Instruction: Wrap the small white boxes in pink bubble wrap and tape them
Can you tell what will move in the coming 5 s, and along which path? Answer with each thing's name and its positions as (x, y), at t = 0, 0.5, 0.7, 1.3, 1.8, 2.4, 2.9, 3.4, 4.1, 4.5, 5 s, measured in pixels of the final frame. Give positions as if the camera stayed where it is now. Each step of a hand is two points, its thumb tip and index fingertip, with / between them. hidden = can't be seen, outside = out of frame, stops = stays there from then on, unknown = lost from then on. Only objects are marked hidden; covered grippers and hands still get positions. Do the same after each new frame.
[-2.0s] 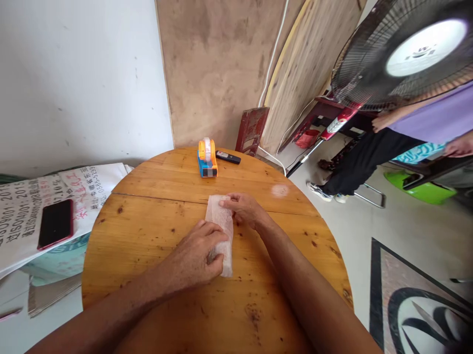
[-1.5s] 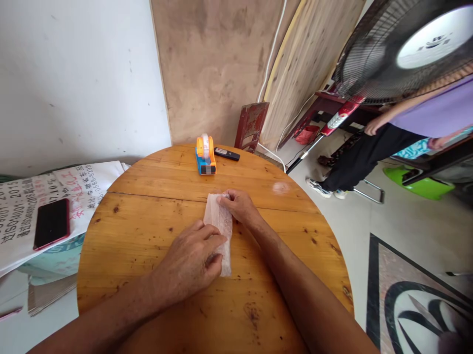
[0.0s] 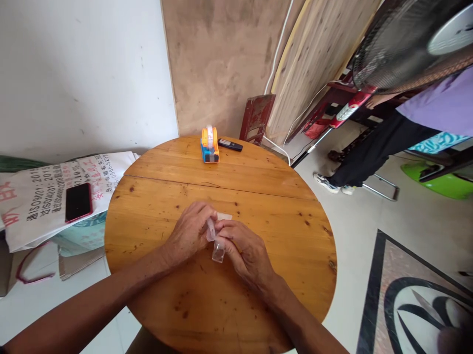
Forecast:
pink bubble wrap sheet: (216, 228) (215, 230) (216, 226) (216, 213) (215, 211) (214, 212) (214, 214) (215, 214) (212, 215) stops
small white box with red logo: hidden hidden hidden (214, 226) (215, 219) (214, 218) (215, 217) (216, 218) (214, 215) stops
left hand: (217, 226)/(216, 222) (211, 234)/(215, 226) (215, 230)/(216, 223) (213, 208)/(210, 206) (216, 213)/(210, 193) (214, 211)/(208, 187) (214, 213)/(209, 187) (215, 213)/(211, 188) (215, 208)/(214, 204) (214, 206)/(212, 204) (213, 204)/(212, 204)
right hand: (221, 238)/(215, 242) (218, 244)/(211, 246) (224, 223)/(219, 228) (219, 226)/(217, 190) (219, 212)/(220, 189) (219, 209)/(225, 187) (222, 196)/(226, 184) (222, 197)/(224, 188) (221, 207)/(216, 207) (220, 212)/(212, 214) (221, 223)/(217, 220)

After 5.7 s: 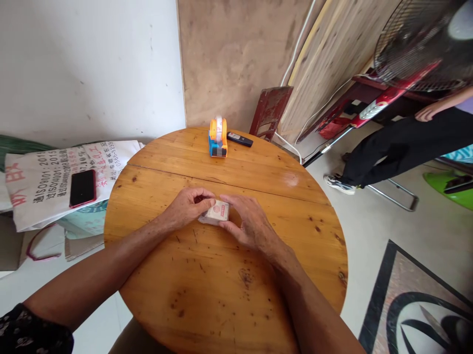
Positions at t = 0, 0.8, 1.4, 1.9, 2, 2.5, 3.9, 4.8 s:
left hand: (217, 202)/(217, 201) (215, 204)/(217, 190) (208, 196)/(209, 185) (212, 200)/(212, 192) (212, 201)/(213, 193) (212, 202)/(215, 193) (216, 209)/(216, 210) (215, 207)/(214, 209)
right hand: (223, 220)/(218, 198) (220, 221)/(217, 195) (227, 221)/(224, 200) (221, 222)/(221, 216) (224, 216)/(222, 215) (226, 212)/(222, 214) (225, 213)/(224, 206) (230, 210)/(229, 200)

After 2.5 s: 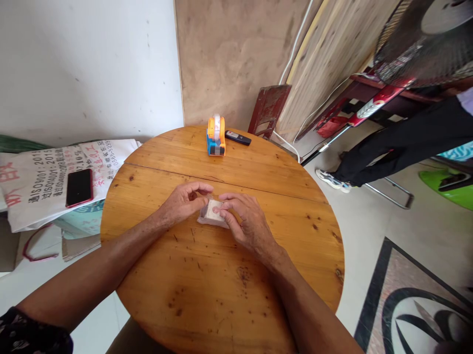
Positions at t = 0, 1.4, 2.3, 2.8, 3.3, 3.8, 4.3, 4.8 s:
pink bubble wrap sheet: (212, 213) (217, 216) (218, 214) (216, 213) (217, 213) (217, 213) (216, 212) (223, 216)
small white box with red logo: (215, 211) (218, 212) (219, 211) (218, 212) (219, 213) (219, 212) (217, 212) (220, 221)
left hand: (210, 201)/(213, 192) (214, 207)/(214, 209) (212, 206)/(212, 208) (213, 206)/(212, 208) (214, 208)/(215, 206) (216, 207)/(214, 208) (215, 217)/(217, 187) (218, 235)/(223, 185)
right hand: (224, 210)/(220, 213) (223, 212)/(222, 205) (228, 209)/(227, 199) (216, 222)/(214, 208) (220, 228)/(221, 199) (218, 222)/(218, 207) (224, 203)/(223, 207) (249, 187)/(248, 192)

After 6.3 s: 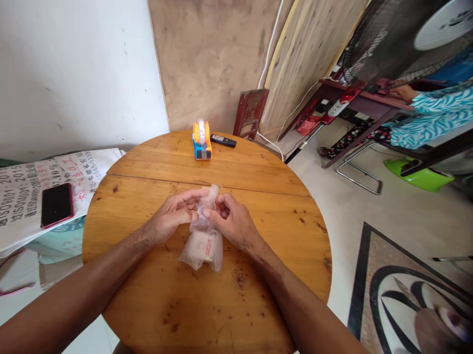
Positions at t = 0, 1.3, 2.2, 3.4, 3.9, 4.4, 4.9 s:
pink bubble wrap sheet: (205, 231) (207, 219) (208, 210) (205, 229) stops
small white box with red logo: (202, 247) (200, 239) (200, 239) (210, 225) (270, 202) stops
left hand: (200, 217)/(210, 194) (203, 212)/(193, 203) (181, 188)/(172, 173) (202, 242)/(208, 194) (201, 245)/(210, 200) (200, 248)/(208, 200) (199, 244)/(207, 204)
right hand: (204, 212)/(215, 210) (223, 193)/(210, 193) (239, 194)/(237, 187) (215, 236)/(206, 214) (256, 199)/(253, 180) (228, 258)/(211, 211) (232, 248)/(218, 216)

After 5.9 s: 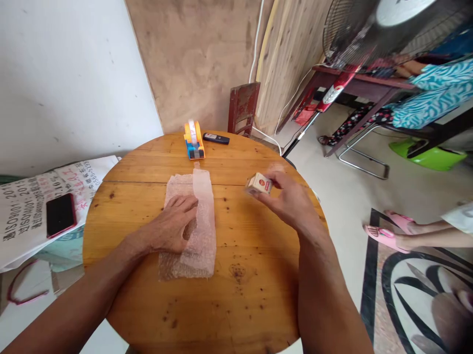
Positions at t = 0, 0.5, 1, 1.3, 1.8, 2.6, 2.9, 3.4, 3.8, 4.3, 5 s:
pink bubble wrap sheet: (191, 224) (189, 233) (187, 243) (191, 240) (190, 230) (193, 231) (193, 230) (192, 231) (193, 228) (193, 214) (197, 207)
small white box with red logo: (259, 186) (204, 204) (184, 229) (209, 211) (197, 226) stops
right hand: (256, 192)/(259, 182) (208, 220)/(212, 196) (185, 234)/(192, 222) (210, 216)/(214, 204) (204, 235)/(201, 221) (198, 238)/(199, 218) (202, 239)/(199, 220) (201, 237)/(199, 221) (198, 236)/(196, 217) (199, 233)/(194, 207) (203, 215)/(208, 219)

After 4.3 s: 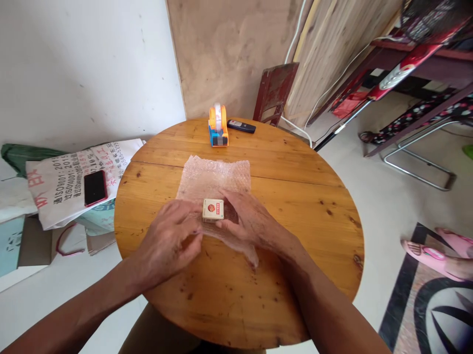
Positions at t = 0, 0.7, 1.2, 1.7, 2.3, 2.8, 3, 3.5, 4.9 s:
pink bubble wrap sheet: (215, 202) (219, 196) (219, 196) (217, 190) (210, 194) (212, 193) (209, 193) (212, 192) (230, 197)
small white box with red logo: (213, 210) (215, 213) (215, 213) (212, 213) (210, 214) hidden hidden hidden (224, 216)
left hand: (197, 230)/(200, 234) (208, 207)/(203, 208) (209, 207)/(205, 204) (210, 206)/(209, 201) (199, 204)/(197, 198) (187, 213)/(177, 203) (196, 209)/(183, 207) (201, 206)/(197, 210) (214, 214)/(222, 213)
right hand: (219, 222)/(216, 196) (225, 204)/(229, 209) (228, 203)/(232, 210) (211, 222)/(210, 214) (212, 223)/(207, 211) (212, 223)/(206, 213) (211, 221)/(206, 212) (210, 221)/(205, 214) (238, 212)/(229, 208)

